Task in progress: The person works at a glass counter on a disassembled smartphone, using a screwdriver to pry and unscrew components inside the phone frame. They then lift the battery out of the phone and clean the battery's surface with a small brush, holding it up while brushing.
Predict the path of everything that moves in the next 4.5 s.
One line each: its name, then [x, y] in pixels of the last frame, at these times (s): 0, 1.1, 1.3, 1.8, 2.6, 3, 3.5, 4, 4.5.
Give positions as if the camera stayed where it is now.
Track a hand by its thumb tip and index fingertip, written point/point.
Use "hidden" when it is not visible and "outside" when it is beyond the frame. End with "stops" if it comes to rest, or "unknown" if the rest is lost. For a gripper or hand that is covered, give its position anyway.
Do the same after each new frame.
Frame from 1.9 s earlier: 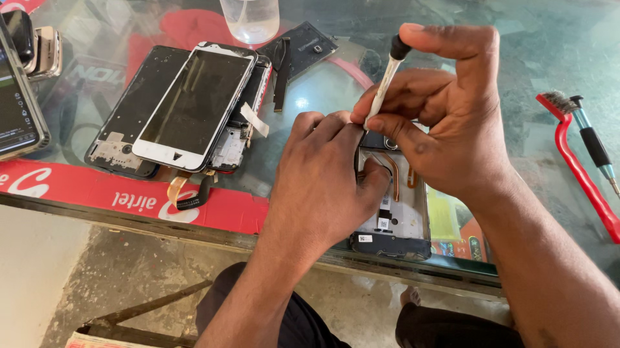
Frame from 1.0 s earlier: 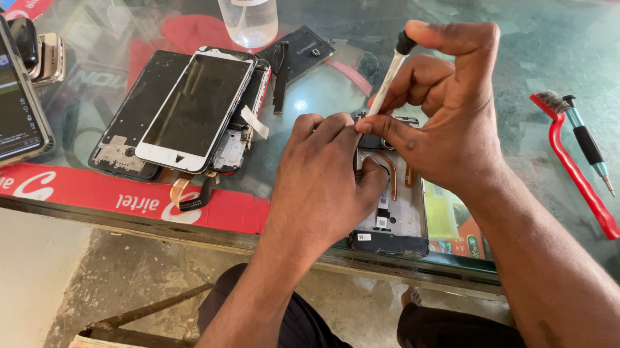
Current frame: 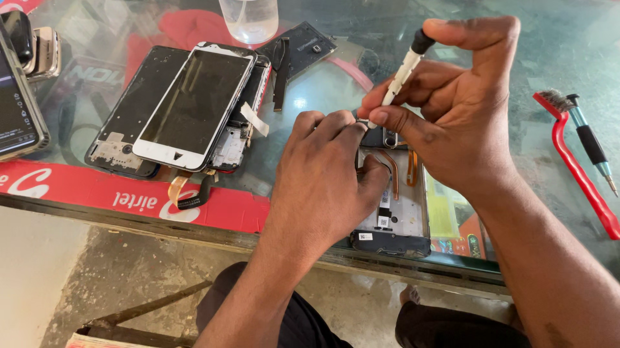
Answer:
white screwdriver with black cap: [398, 82] [387, 90] [391, 92] [386, 94] [390, 86] [488, 48] [486, 44] [545, 161] [501, 315]
left hand: [369, 160]/[359, 130] [369, 162]/[357, 136] [369, 164]/[355, 131] [369, 165]/[355, 128] [371, 164]/[357, 131] [369, 155]/[358, 127] [360, 150]/[358, 125] [365, 153]/[361, 127] [382, 254]/[387, 228]
right hand: [373, 110]/[435, 45] [357, 123]/[421, 50] [372, 126]/[426, 55] [369, 124]/[421, 55] [367, 124]/[431, 48] [443, 81]/[598, 32] [461, 70]/[573, 18] [498, 133]/outside [472, 261]/[475, 244]

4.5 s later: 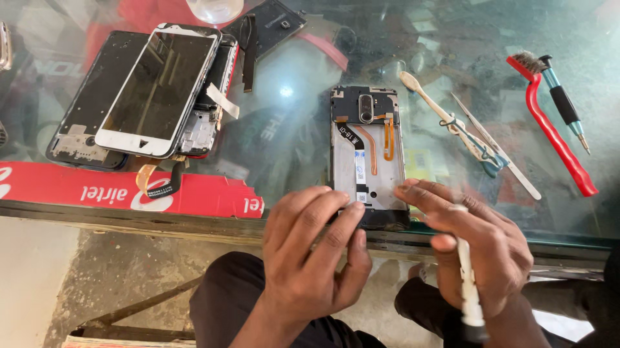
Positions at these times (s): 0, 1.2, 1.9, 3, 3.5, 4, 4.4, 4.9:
white screwdriver with black cap: [467, 271] [525, 213] [479, 193] [412, 192] stops
tiny black square phone component: hidden hidden hidden [407, 149] [407, 151] [407, 150] [418, 168] [413, 170]
left hand: [353, 224]/[354, 197] [284, 7]/outside [345, 155]/[355, 141] [396, 145]/[386, 131] [392, 148]/[389, 131] [404, 162]/[407, 137] [409, 172]/[410, 156] [408, 171]/[393, 144]
right hand: [436, 220]/[441, 205] [475, 184]/[469, 160] [442, 185]/[451, 141] [402, 161]/[420, 131] [407, 153]/[418, 135] [408, 162]/[416, 151] [421, 171]/[443, 161] [413, 171]/[423, 154]

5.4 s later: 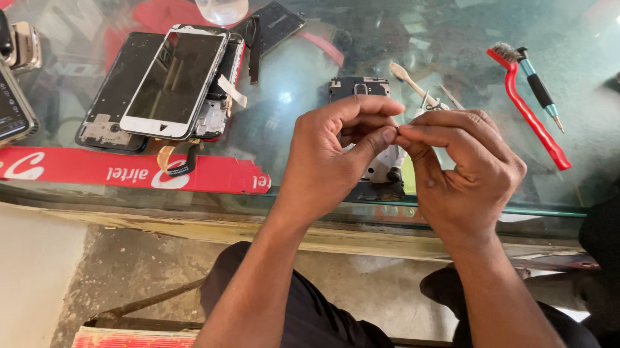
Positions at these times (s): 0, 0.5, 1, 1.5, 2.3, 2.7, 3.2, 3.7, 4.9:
left hand: [392, 132]/[397, 111] [392, 130]/[399, 122] [393, 129]/[375, 103] [392, 130]/[396, 109] [388, 131]/[391, 112] [387, 126]/[386, 107] [392, 138]/[386, 112] [380, 129]/[386, 111] [388, 126]/[388, 115]
right hand: [397, 129]/[408, 127] [394, 125]/[410, 125] [398, 126]/[409, 121] [395, 125]/[405, 115] [394, 127]/[397, 123] [397, 127]/[400, 123] [390, 131]/[396, 129] [391, 129]/[399, 128] [406, 115]/[417, 115]

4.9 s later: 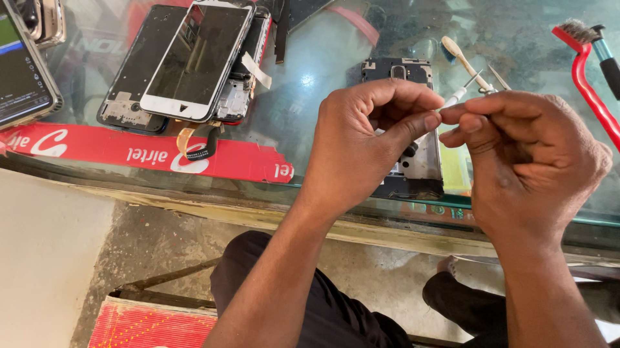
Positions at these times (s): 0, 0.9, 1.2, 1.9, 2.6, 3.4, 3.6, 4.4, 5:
tiny black square phone component: hidden [478, 109] [478, 109] [478, 109] [445, 127] [438, 126] [441, 128] [334, 84] [334, 84]
left hand: [438, 116]/[439, 102] [444, 124]/[440, 104] [444, 125]/[440, 104] [444, 123]/[441, 103] [437, 130]/[445, 116] [442, 132]/[443, 112] [437, 129]/[444, 116] [343, 31]/[336, 8] [330, 4]/outside
right hand: [464, 103]/[478, 103] [465, 105]/[491, 103] [463, 105]/[485, 103] [461, 103]/[497, 99] [442, 123]/[463, 121] [437, 127]/[461, 122] [439, 126]/[459, 124] [460, 122]/[485, 115] [476, 115]/[498, 106]

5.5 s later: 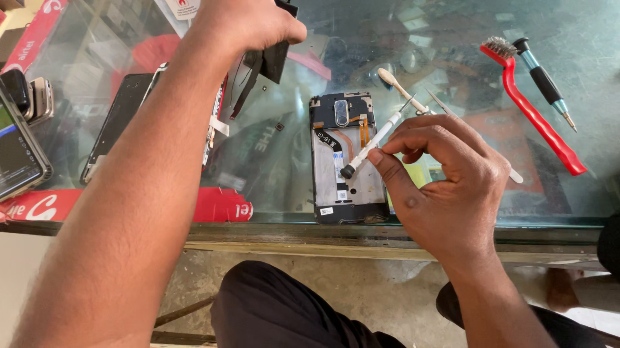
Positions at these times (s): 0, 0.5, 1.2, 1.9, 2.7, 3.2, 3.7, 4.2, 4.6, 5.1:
black phone battery: [275, 46] [281, 33] [336, 88] [340, 133] [336, 135] [286, 136] [257, 142] [252, 147] [255, 152] [344, 238]
cream toothbrush: [422, 108] [422, 108] [422, 108] [422, 108] [422, 108] [422, 108] [435, 124] [459, 106] [460, 129] [439, 245]
left hand: [293, 32]/[272, 25] [288, 10]/[267, 11] [358, 83]/[313, 39] [331, 154]/[317, 99] [314, 141]/[322, 113] [272, 133]/[258, 79] [200, 111]/[276, 73] [199, 118]/[278, 80] [202, 117]/[278, 90] [290, 215]/[373, 175]
right hand: [378, 152]/[391, 144] [375, 153]/[388, 145] [374, 153]/[403, 106] [368, 154]/[375, 111] [417, 125]/[418, 114] [508, 154]/[520, 137] [443, 152]/[451, 130] [484, 145]/[481, 125] [491, 164]/[489, 154] [429, 283]/[436, 251]

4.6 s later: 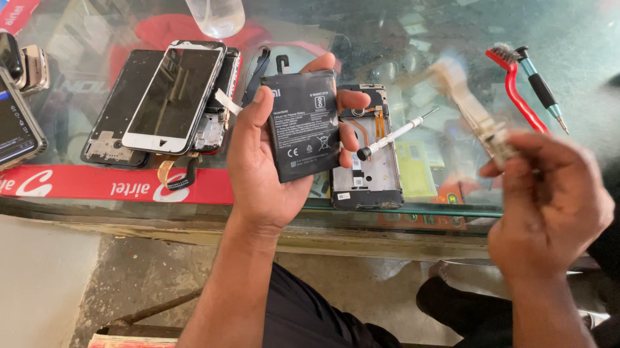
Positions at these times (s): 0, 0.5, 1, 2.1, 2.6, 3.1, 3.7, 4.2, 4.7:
black phone battery: [302, 126] [387, 211] [402, 190] [350, 125] [346, 126] [344, 124] [343, 123] [318, 112] [340, 123]
cream toothbrush: [480, 121] [456, 227] [440, 201] [363, 150] [355, 178] [407, 166] [390, 145] [366, 153] [384, 110]
left hand: [258, 85]/[328, 66] [342, 185]/[413, 154] [343, 148]/[424, 129] [302, 74]/[378, 70] [273, 69]/[374, 70] [290, 69]/[366, 70] [331, 84]/[340, 76] [274, 77]/[323, 40] [269, 76]/[368, 68]
right hand: [518, 149]/[516, 140] [451, 261]/[462, 229] [419, 248]/[430, 205] [391, 188]/[388, 143] [388, 216]/[379, 169] [412, 211]/[419, 173] [353, 190]/[389, 162] [372, 189]/[386, 157] [377, 176]/[389, 116]

